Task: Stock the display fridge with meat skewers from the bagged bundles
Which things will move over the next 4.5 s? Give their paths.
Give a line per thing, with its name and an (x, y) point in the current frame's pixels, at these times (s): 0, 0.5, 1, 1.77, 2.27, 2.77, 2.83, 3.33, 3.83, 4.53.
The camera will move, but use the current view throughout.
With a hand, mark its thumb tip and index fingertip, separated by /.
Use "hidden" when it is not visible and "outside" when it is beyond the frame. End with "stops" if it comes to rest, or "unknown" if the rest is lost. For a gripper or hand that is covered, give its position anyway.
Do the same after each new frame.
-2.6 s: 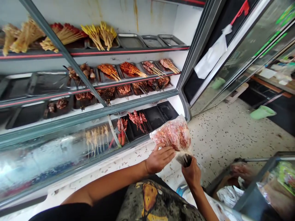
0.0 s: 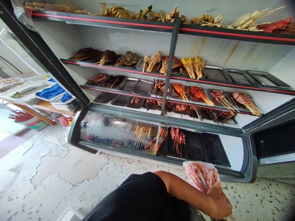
large bundle of raw meat skewers: hidden hidden (211, 176) (188, 161) (179, 161) (182, 168) (184, 167) (197, 164) (206, 183) (229, 199)
clear plastic bag: hidden hidden (203, 168) (181, 153) (173, 149) (173, 148) (173, 146) (188, 144) (199, 160) (224, 175)

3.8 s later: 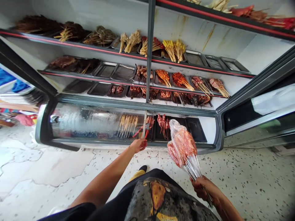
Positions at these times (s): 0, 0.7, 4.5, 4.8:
large bundle of raw meat skewers: (186, 152) (202, 161) (162, 119) (162, 118)
clear plastic bag: (181, 136) (200, 144) (163, 108) (162, 106)
small bunch of raw meat skewers: (135, 91) (135, 91) (124, 95) (136, 110)
left hand: (146, 140)/(146, 141) (137, 159)/(138, 159) (128, 106)/(129, 111) (138, 126)/(141, 132)
right hand: (195, 182)/(191, 180) (208, 191)/(207, 191) (155, 135)/(157, 139) (155, 139)/(157, 141)

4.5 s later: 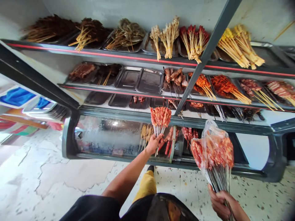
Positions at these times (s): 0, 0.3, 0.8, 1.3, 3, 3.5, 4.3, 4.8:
large bundle of raw meat skewers: (215, 160) (235, 179) outside outside hidden hidden outside outside
clear plastic bag: (214, 140) (233, 153) (278, 182) outside hidden hidden (261, 194) outside
small bunch of raw meat skewers: (160, 121) (195, 165) (241, 210) outside (156, 102) (159, 103) (163, 104) (163, 104)
left hand: (163, 134)/(162, 138) (195, 191)/(193, 189) outside outside (160, 104)/(158, 106) (165, 100)/(163, 103) (218, 169)/(211, 166) outside
right hand: (213, 193)/(216, 200) outside outside outside unknown

